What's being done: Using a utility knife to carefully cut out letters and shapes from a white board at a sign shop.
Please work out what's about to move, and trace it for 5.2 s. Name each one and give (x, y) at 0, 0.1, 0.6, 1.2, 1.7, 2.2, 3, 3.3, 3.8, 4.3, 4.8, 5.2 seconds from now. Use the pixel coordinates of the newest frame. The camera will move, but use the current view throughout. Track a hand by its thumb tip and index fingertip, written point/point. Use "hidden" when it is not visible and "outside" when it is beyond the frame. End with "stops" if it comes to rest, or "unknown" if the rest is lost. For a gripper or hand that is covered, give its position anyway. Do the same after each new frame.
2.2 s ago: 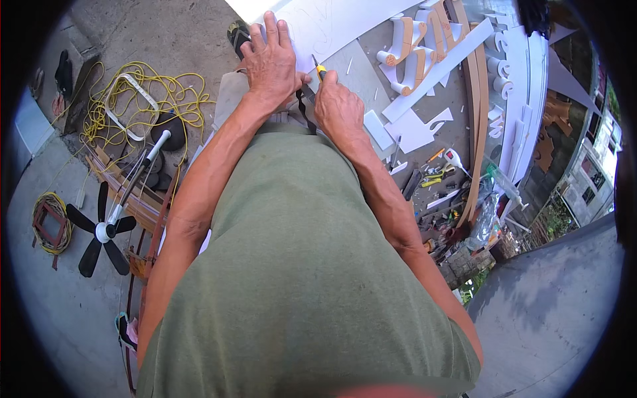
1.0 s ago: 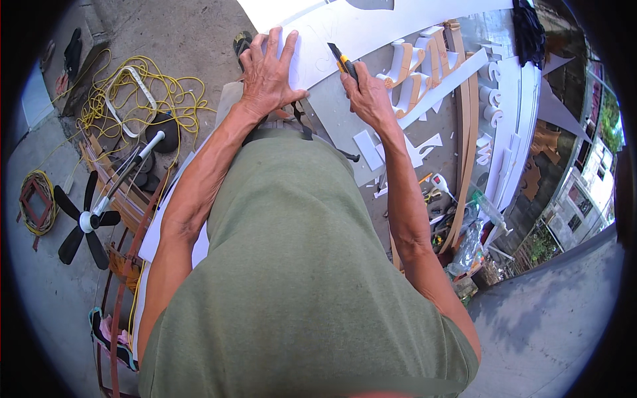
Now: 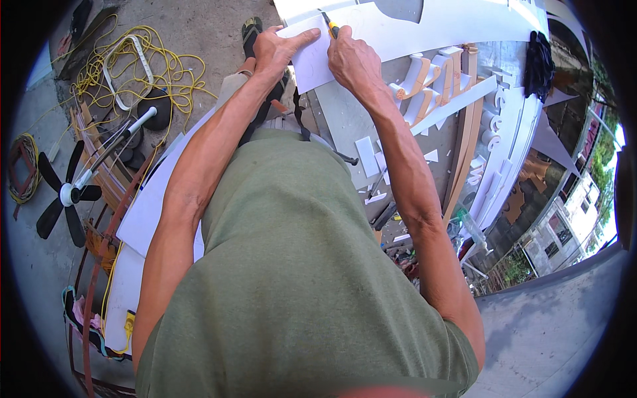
yellow and black utility knife: (333, 30) (334, 30) (339, 46) (338, 64) (335, 78) (331, 94) (362, 113) (377, 108) (374, 106) (358, 86) (343, 34) (342, 34)
long white board: (393, 38) (393, 38) (393, 38) (393, 38) (393, 38) (393, 38) (393, 38) (393, 38) (466, 45) (443, 51) (427, 45) (413, 43)
small white board cutout: hidden hidden hidden hidden hidden hidden (289, 50) outside outside outside hidden hidden
left hand: (317, 34)/(296, 33) (315, 35)/(296, 31) (316, 36)/(298, 33) (317, 37)/(299, 34) (317, 37)/(300, 33) (314, 35)/(300, 32) (292, 22)/(286, 22) outside (337, 77)/(352, 15) (312, 92)/(313, 34) (311, 97)/(317, 37) (310, 95)/(318, 35)
right hand: (335, 44)/(343, 45) (337, 45)/(344, 46) (342, 63)/(349, 63) (338, 82)/(346, 81) (330, 91)/(341, 95) (323, 107)/(335, 112) (360, 107)/(358, 115) (376, 102)/(371, 109) (369, 103)/(366, 109) (350, 93)/(355, 96) (338, 45)/(351, 50) (339, 45)/(350, 50)

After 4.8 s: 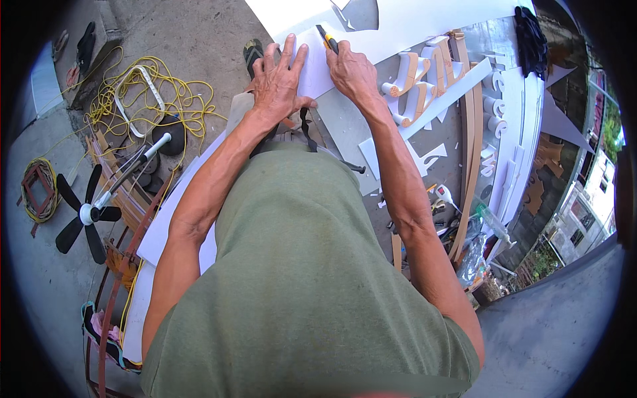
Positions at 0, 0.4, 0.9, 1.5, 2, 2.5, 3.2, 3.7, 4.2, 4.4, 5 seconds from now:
yellow and black utility knife: (330, 42) (331, 42) (330, 43) (330, 46) (329, 54) (329, 62) (329, 69) (325, 74) (325, 84) (325, 87) (322, 97)
long white board: (393, 30) (350, 44) stops
left hand: (311, 106)/(307, 49) (310, 105)/(308, 47) (306, 100)/(309, 46) (308, 92)/(308, 45) (307, 94)/(308, 46) (308, 94)/(306, 48) (300, 87)/(308, 46) stops
right hand: (327, 53)/(341, 56) (329, 53)/(341, 57) (329, 53)/(339, 56) (333, 65)/(340, 62) (332, 75)/(339, 70) (323, 87)/(338, 79) (324, 86)/(334, 89) (320, 90)/(330, 93) (319, 99)/(328, 103) (318, 102)/(328, 107) (317, 116)/(324, 117)

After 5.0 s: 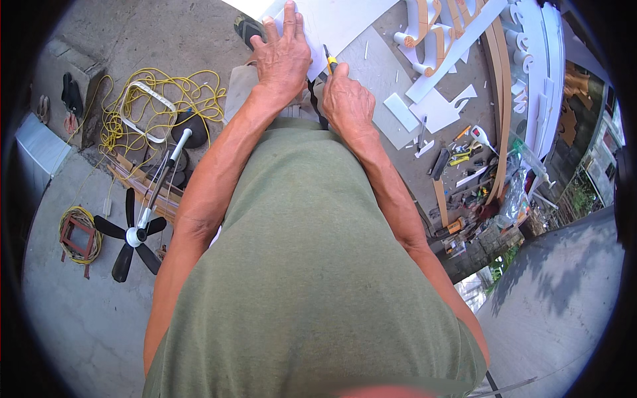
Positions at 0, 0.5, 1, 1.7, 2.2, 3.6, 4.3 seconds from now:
yellow and black utility knife: (331, 62) (333, 77) (345, 90) outside outside (328, 14) (332, 38)
long white board: (340, 18) (340, 18) (348, 16) outside stops
left hand: (303, 58)/(297, 15) (304, 57)/(297, 15) (304, 51)/(300, 10) (302, 48)/(297, 5) (301, 48)/(297, 5) (299, 35)/(296, 3) (305, 47)/(297, 2)
right hand: (332, 82)/(339, 82) (334, 95)/(342, 97) (340, 104)/(351, 107) (328, 6)/(345, 4) (328, 5)/(343, 5) (333, 29)/(345, 29) (336, 59)/(346, 57)

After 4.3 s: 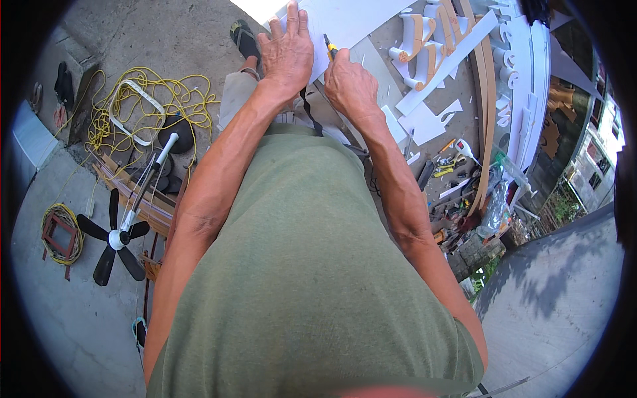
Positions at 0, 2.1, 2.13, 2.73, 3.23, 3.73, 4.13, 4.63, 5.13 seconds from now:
yellow and black utility knife: (331, 49) (389, 84) (390, 84) (392, 94) stops
long white board: (353, 18) (353, 18) (353, 18) (353, 18) (353, 18) (353, 18) outside outside outside
curved tapered white board piece: hidden (292, 39) (292, 38) outside outside outside outside hidden hidden
left hand: (303, 57)/(301, 12) (290, 40)/(272, 10) (290, 39)/(273, 10) outside outside outside outside outside outside
right hand: (333, 70)/(342, 68) (385, 100)/(399, 87) (386, 100)/(400, 86) (356, 82)/(364, 72) (307, 49)/(323, 36) (302, 47)/(322, 32) (310, 36)/(335, 22) (287, 42)/(299, 10) (285, 37)/outside

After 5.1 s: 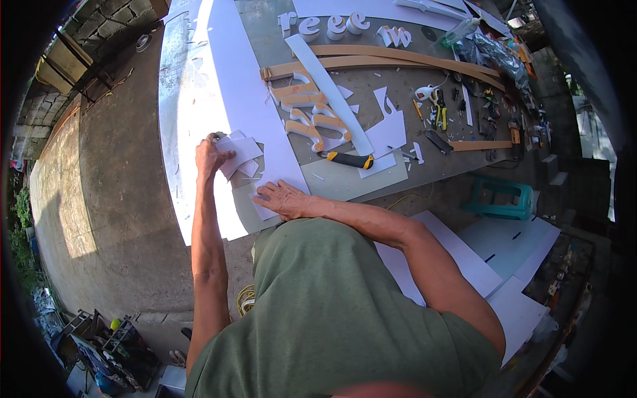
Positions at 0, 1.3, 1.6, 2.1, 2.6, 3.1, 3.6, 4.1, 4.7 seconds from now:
long white board: (247, 104) (247, 104) (247, 104) (259, 111) (251, 116) (250, 131) (250, 131) (250, 131) (244, 131)
stack of white board pieces: (238, 153) (290, 156) (341, 135) (373, 88) stops
white offcut with hooked notch: (386, 131) (386, 131) (386, 131) (386, 131) (385, 134) (396, 138) (360, 137) (238, 84) (238, 84)
left hand: (234, 156)/(218, 139) (265, 159)/(269, 158) (313, 151)/(310, 146) (301, 196)/(303, 176) (292, 194)/(287, 185) (325, 219)/(328, 211) (406, 312)/(403, 309) (433, 297)/(435, 289) (292, 194)/(288, 171)
right hand: (281, 213)/(255, 198) (302, 157)/(300, 153) (351, 131)/(356, 128) (391, 94)/(393, 90) (384, 136)/(405, 128) (411, 133)/(411, 135) (384, 130)/(382, 129) (278, 74)/(279, 81) (350, 162)/(354, 153)

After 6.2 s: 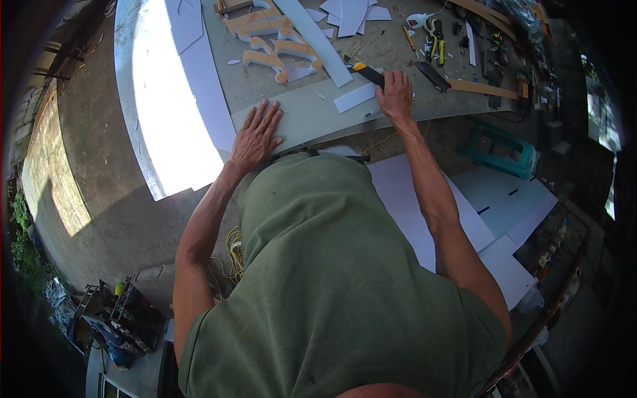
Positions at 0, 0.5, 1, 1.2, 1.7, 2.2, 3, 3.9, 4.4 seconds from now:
yellow and black utility knife: (368, 74) (385, 59) stops
curved tapered white board piece: (352, 16) (352, 16) (352, 16) (352, 16) (349, 10) (362, 16) (290, 110) (284, 114) (283, 114)
small white rectangular block: (355, 98) (358, 93) (366, 79) (366, 79) (366, 79) (366, 79) (363, 81) (368, 90) (360, 93)
slim grey pen: hidden hidden (386, 96) (408, 52) hidden hidden (403, 55) stops
left hand: (282, 139)/(279, 109) (282, 118)/(262, 96) (281, 110)/(263, 93) (275, 107)/(253, 94) (265, 113)/(261, 106) (314, 89)/(308, 82) (273, 127)/(266, 115) (284, 142)/(253, 125) (271, 139)/(261, 120)
right hand: (377, 87)/(381, 75) (367, 115)/(355, 106) (389, 92)/(385, 84) (406, 59)/(406, 51) (334, 20)/(360, 6) (357, 20)/(361, 21) (379, 84)/(368, 68) (380, 95)/(374, 79) (376, 86)/(369, 81)

